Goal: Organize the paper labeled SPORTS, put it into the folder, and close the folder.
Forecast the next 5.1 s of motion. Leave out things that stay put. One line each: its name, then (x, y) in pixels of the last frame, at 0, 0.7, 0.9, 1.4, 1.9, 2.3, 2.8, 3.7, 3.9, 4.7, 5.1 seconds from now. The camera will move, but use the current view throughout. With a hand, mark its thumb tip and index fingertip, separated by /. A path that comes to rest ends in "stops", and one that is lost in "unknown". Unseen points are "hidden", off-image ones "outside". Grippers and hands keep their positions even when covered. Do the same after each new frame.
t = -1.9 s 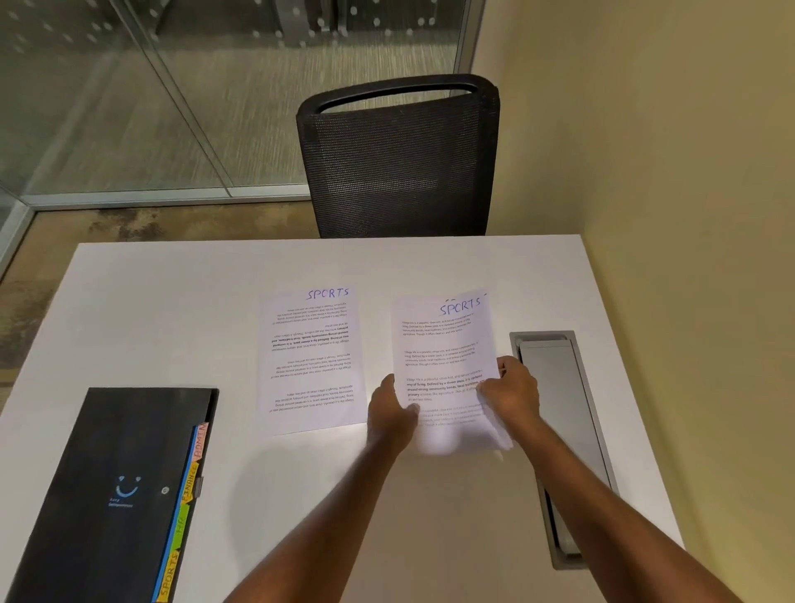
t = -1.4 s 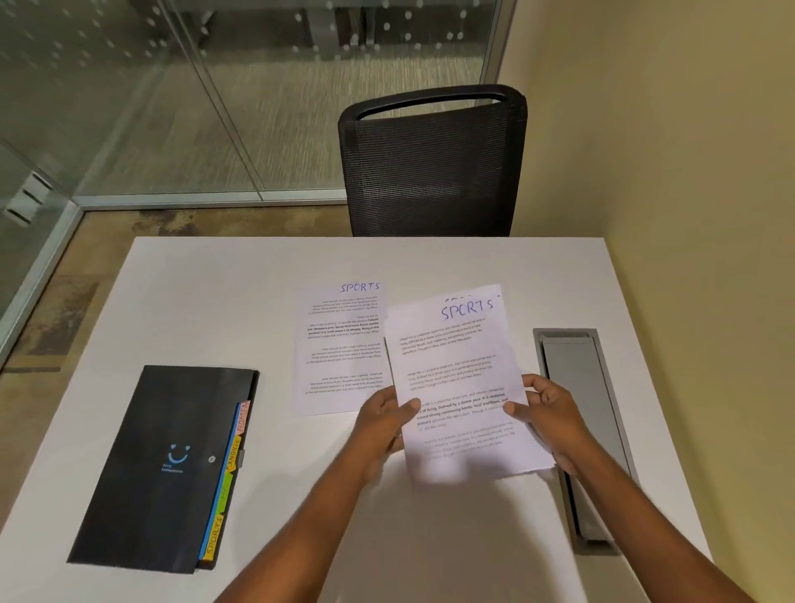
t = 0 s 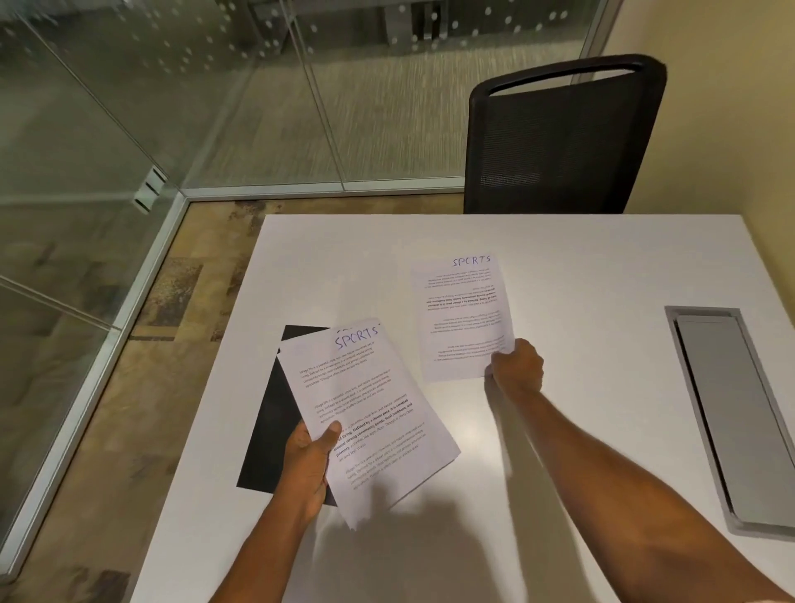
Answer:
white paper labeled SPORTS: (364, 415) (403, 414) (396, 427) hidden hidden hidden hidden hidden hidden hidden hidden
white paper labeled SPORTS: (463, 316) (469, 331) (458, 363) (461, 408) (484, 401) (495, 415) (498, 416) (479, 409) (481, 419) (503, 437) (507, 439)
black expanding folder with smiley and colored tabs: (281, 416) (281, 416) (281, 416) (281, 416) (281, 416) (281, 416) (281, 416) (281, 416) (281, 416) (281, 416) (317, 410)
left hand: (342, 428)/(336, 409) (378, 409)/(381, 387) (395, 404)/(396, 377) (415, 417)/(411, 380) (438, 418)/(439, 398) (454, 422)/(449, 404) (459, 423)/(454, 402) (434, 408)/(436, 394) (425, 413)/(423, 400) (366, 456)/(316, 410) (359, 460)/(331, 425)
right hand: (502, 361)/(506, 355) (537, 391)/(537, 378) (529, 419)/(528, 405) (531, 445)/(551, 395) (550, 424)/(540, 397) (539, 433)/(540, 405) (537, 441)/(544, 422) (544, 430)/(540, 422) (547, 436)/(542, 427) (558, 453)/(554, 437) (560, 455)/(555, 440)

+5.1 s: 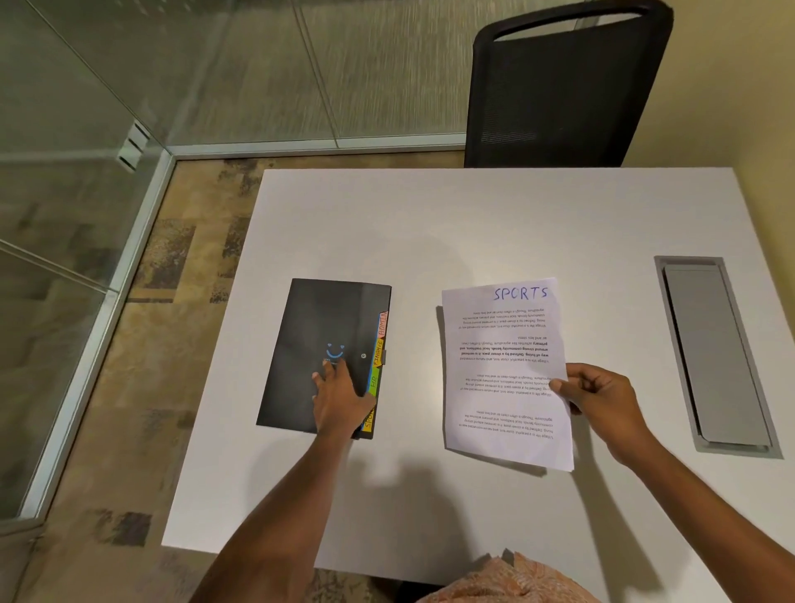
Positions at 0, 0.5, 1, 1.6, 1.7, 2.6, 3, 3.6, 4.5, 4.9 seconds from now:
white paper labeled SPORTS: (507, 373) (502, 368) (502, 380) (499, 383) (502, 384) (515, 381) (542, 342) (482, 330) (436, 351) (417, 362)
black expanding folder with smiley and colored tabs: (328, 356) (332, 354) (367, 353) (395, 350) (395, 352) (387, 350) (385, 351) (379, 351) (370, 363) (373, 363)
left hand: (370, 398)/(342, 369) (351, 381)/(341, 353) (348, 368)/(344, 335) (361, 367)/(359, 344) (392, 371)/(361, 346) (385, 413)/(363, 347) (376, 417)/(382, 348) (383, 412)/(379, 361) (381, 418)/(375, 367) (388, 415)/(384, 367)
right hand: (554, 385)/(550, 372) (548, 383)/(546, 373) (546, 391)/(544, 376) (540, 388)/(539, 367) (542, 388)/(541, 369) (559, 387)/(560, 367) (596, 358)/(601, 331) (535, 340)/(540, 316) (474, 328)/(471, 318) (447, 348)/(445, 335)

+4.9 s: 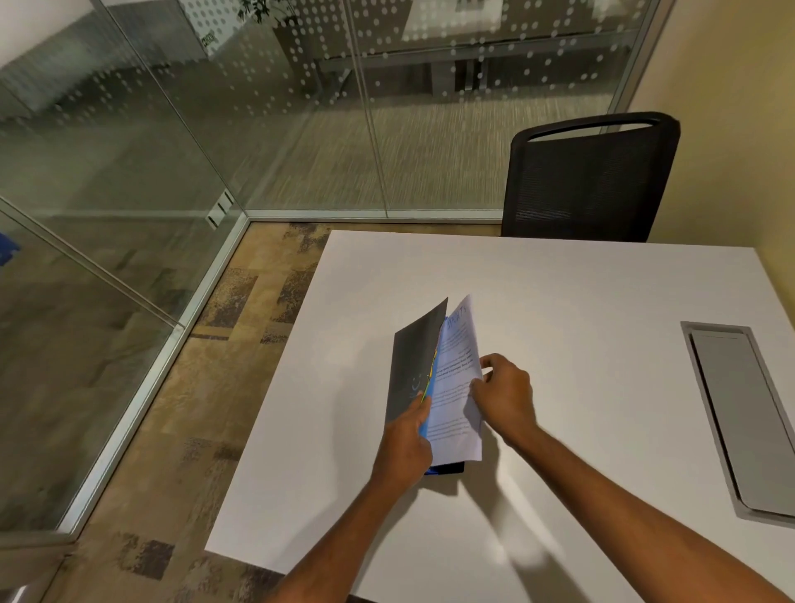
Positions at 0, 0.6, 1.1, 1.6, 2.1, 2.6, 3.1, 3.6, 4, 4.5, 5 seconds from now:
white paper labeled SPORTS: (456, 388) (448, 393) (446, 397) (459, 421) hidden hidden hidden hidden hidden hidden hidden
black expanding folder with smiley and colored tabs: (419, 384) (427, 392) (426, 393) (431, 400) stops
left hand: (427, 435)/(426, 392) (430, 440)/(428, 396) (433, 442)/(428, 399) (450, 449)/(446, 400) (456, 460)/(450, 422) (457, 459)/(450, 429) (459, 458)/(442, 423) (481, 465)/(440, 420) (472, 474)/(440, 420) (475, 458)/(451, 403) (479, 454)/(450, 400)
right hand: (483, 378)/(482, 367) (456, 398)/(461, 393) (452, 392)/(459, 392) (483, 416)/(482, 416) (490, 425)/(484, 405) (483, 418)/(478, 406) (493, 418)/(488, 407) (488, 413)/(488, 409) (499, 413)/(488, 410) (488, 420)/(489, 410) (498, 422)/(494, 409)

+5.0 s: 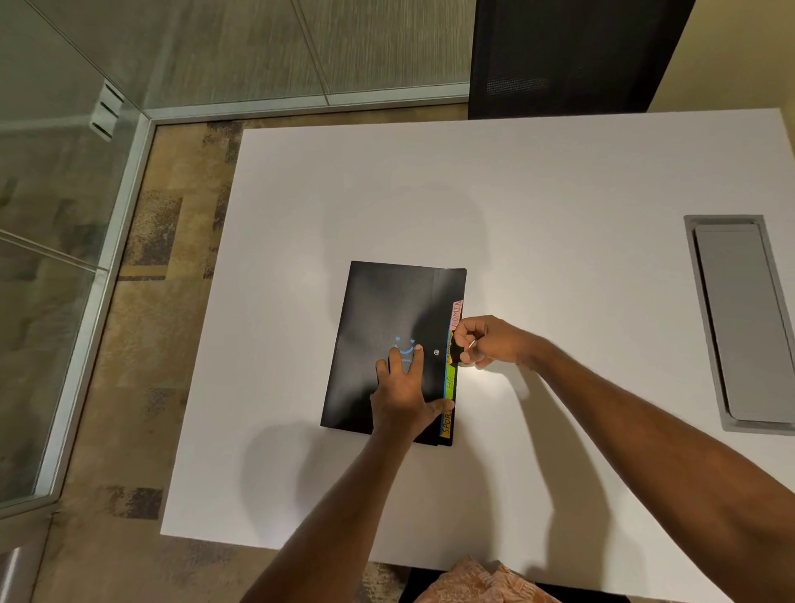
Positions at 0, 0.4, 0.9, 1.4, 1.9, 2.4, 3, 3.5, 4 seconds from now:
black expanding folder with smiley and colored tabs: (396, 349) (398, 350) (397, 350) (397, 349) (396, 349) (396, 348) (395, 351) (399, 352) (461, 353)
left hand: (452, 402)/(415, 344) (454, 406)/(416, 346) (450, 410)/(420, 348) (449, 420)/(418, 361) (447, 411)/(418, 354) (445, 408)/(419, 352) (421, 393)/(410, 364) (349, 373)/(347, 368) (398, 378)/(408, 369)
right hand: (473, 362)/(468, 350) (478, 360)/(471, 351) (467, 353)/(460, 344) (450, 353)/(449, 356) (438, 358)/(447, 351) (437, 358)/(448, 347) (450, 358)/(460, 348) (442, 355)/(454, 361) (510, 347)/(517, 342)

